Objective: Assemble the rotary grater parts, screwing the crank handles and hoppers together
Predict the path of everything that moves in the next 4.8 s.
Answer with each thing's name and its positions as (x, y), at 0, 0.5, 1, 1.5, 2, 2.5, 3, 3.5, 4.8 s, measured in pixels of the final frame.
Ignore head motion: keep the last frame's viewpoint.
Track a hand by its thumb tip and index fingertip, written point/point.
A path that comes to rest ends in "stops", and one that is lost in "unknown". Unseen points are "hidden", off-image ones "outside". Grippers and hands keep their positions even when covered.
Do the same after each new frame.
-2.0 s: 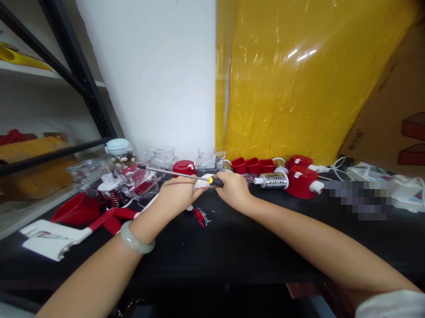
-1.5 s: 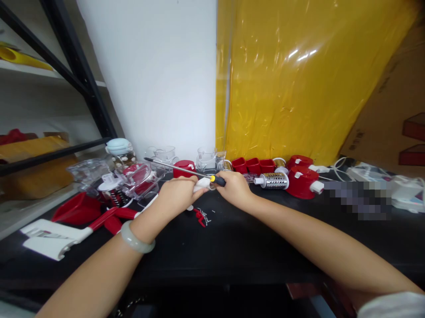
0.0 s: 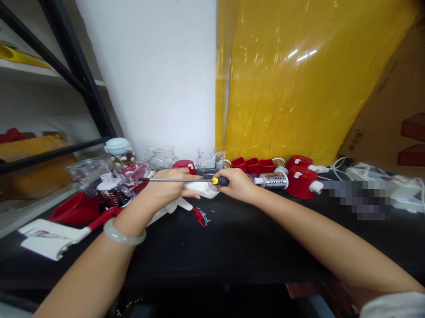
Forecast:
screwdriver with black and yellow handle: (189, 180) (201, 160) (201, 166) (193, 181) (195, 181) (197, 171) (194, 178) (194, 179) (197, 200)
white plastic crank handle body: (201, 188) (200, 184) (203, 185) (205, 188) (204, 190) (205, 187) (205, 190) (205, 191) (194, 170)
left hand: (200, 195)/(202, 179) (200, 192)/(198, 176) (204, 193)/(201, 177) (204, 194)/(202, 180) (204, 195)/(203, 181) (204, 197)/(201, 180) (204, 197)/(202, 184) (205, 198)/(202, 184) (196, 178)/(185, 169)
right hand: (218, 187)/(213, 183) (215, 179)/(213, 178) (215, 183)/(217, 182) (222, 186)/(216, 185) (219, 188)/(217, 184) (217, 186)/(217, 185) (220, 188)/(217, 185) (220, 189)/(217, 185) (216, 209)/(220, 209)

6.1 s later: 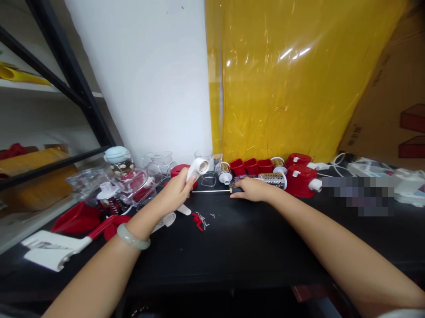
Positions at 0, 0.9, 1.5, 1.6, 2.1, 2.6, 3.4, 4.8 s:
screwdriver with black and yellow handle: (219, 191) (206, 195) stops
white plastic crank handle body: (195, 170) (204, 180) (195, 184) (195, 182) (191, 185) (190, 186) (191, 189) (189, 186)
left hand: (197, 177)/(191, 183) (207, 189)/(207, 186) (204, 182)/(201, 171) (204, 181)/(198, 169) (195, 168)/(201, 174) (195, 169)/(198, 177) (196, 172)/(198, 181) (185, 168)/(200, 192)
right hand: (231, 197)/(237, 194) (215, 190)/(216, 184) (201, 169)/(201, 167) (198, 169)/(198, 167) (197, 170)/(197, 171) (196, 174)/(199, 171) (198, 174)/(202, 175) (201, 175)/(201, 171)

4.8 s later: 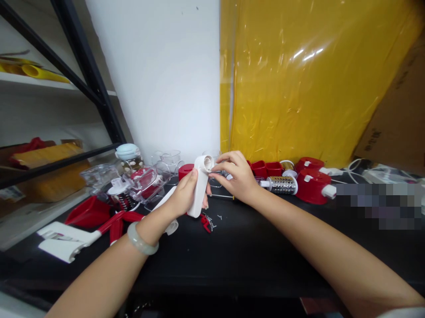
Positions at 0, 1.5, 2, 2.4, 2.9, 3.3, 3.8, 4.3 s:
white plastic crank handle body: (200, 185) (202, 190) (202, 190) (206, 195) (205, 193) (205, 192) stops
left hand: (196, 167)/(210, 192) (203, 169)/(210, 188) (205, 169)/(210, 186) (210, 171)/(214, 192) (211, 174)/(211, 186) (209, 173)/(210, 183) (210, 174)/(210, 183) (209, 174)/(210, 186)
right hand: (212, 175)/(212, 171) (209, 176)/(209, 174) (206, 178)/(212, 172) (207, 183)/(216, 175) (210, 180)/(217, 177) (211, 176)/(216, 176) (215, 176)/(217, 177) (217, 177)/(219, 180)

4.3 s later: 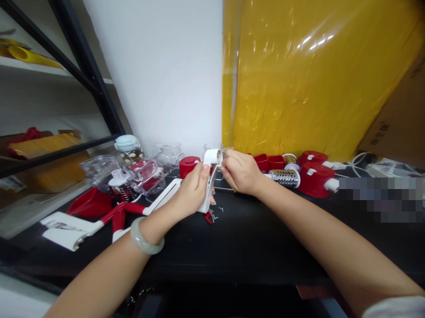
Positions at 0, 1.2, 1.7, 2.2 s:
white plastic crank handle body: (208, 180) (202, 177) (194, 165) (194, 163)
flat white crank cover plate: (213, 179) (214, 182) (223, 158) (218, 181)
left hand: (212, 165)/(212, 178) (205, 157)/(208, 172) (187, 146)/(203, 157) (203, 170)/(195, 159)
right hand: (220, 168)/(222, 171) (224, 160)/(221, 161) (237, 149)/(240, 152) (227, 174)/(232, 175)

